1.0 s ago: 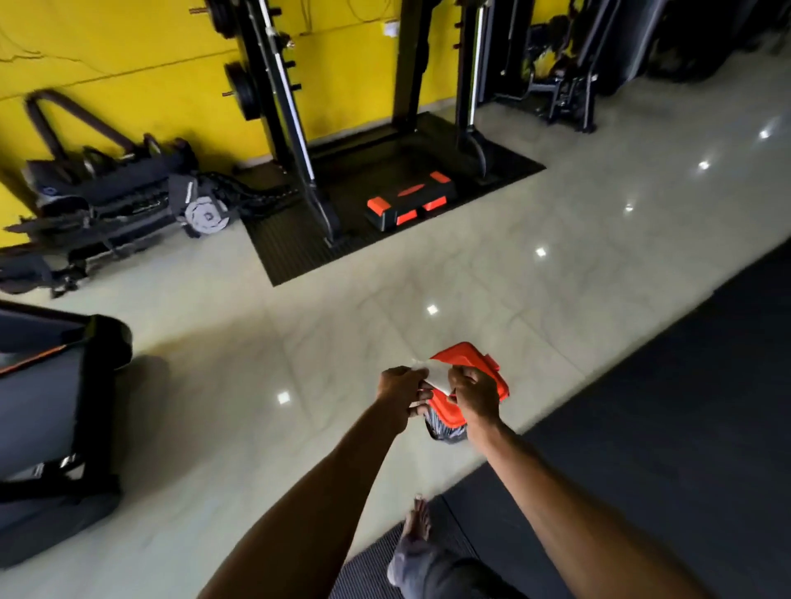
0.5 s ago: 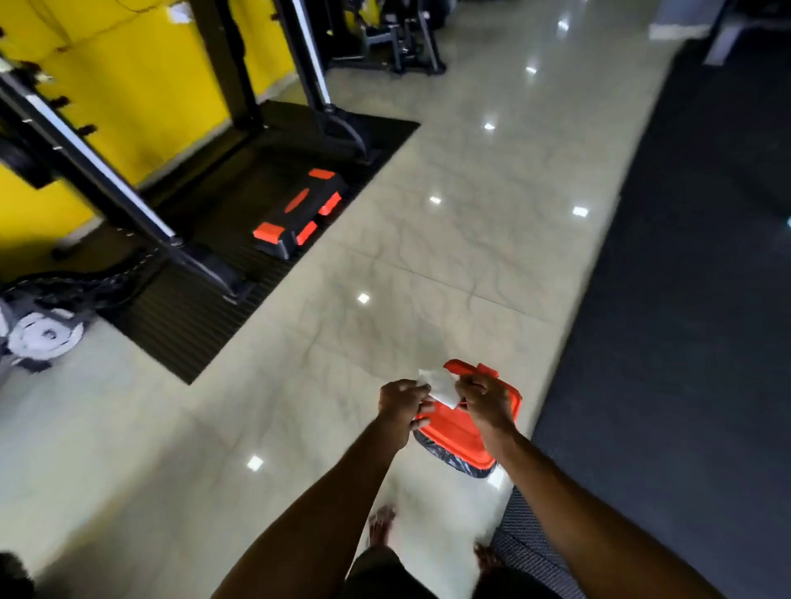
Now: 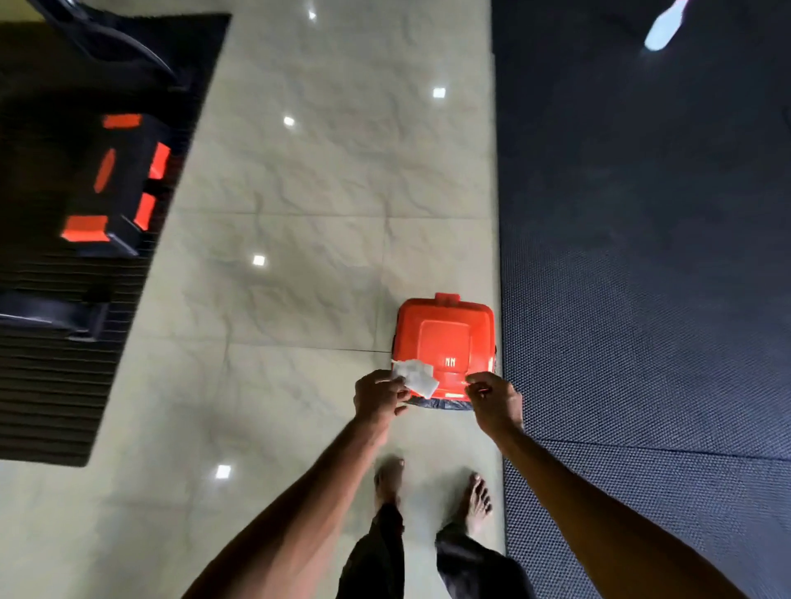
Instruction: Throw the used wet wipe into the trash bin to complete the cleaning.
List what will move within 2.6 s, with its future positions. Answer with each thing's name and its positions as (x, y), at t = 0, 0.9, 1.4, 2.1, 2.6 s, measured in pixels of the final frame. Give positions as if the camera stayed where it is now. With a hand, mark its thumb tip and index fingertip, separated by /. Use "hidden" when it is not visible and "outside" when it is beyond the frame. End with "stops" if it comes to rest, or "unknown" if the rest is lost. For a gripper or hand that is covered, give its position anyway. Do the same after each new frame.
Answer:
white wet wipe: (417, 377) (422, 399) (423, 398) (445, 344) (446, 344)
red trash bin lid: (445, 347) (445, 347) (446, 340) (450, 293) (450, 307)
left hand: (404, 386)/(402, 380) (409, 419)/(410, 412) (411, 417)/(412, 410) (430, 356)/(435, 354) (422, 378)/(422, 379)
right hand: (471, 390)/(467, 384) (455, 410)/(450, 384) (452, 383)/(452, 363) (462, 299)/(464, 291) (457, 330)/(457, 317)

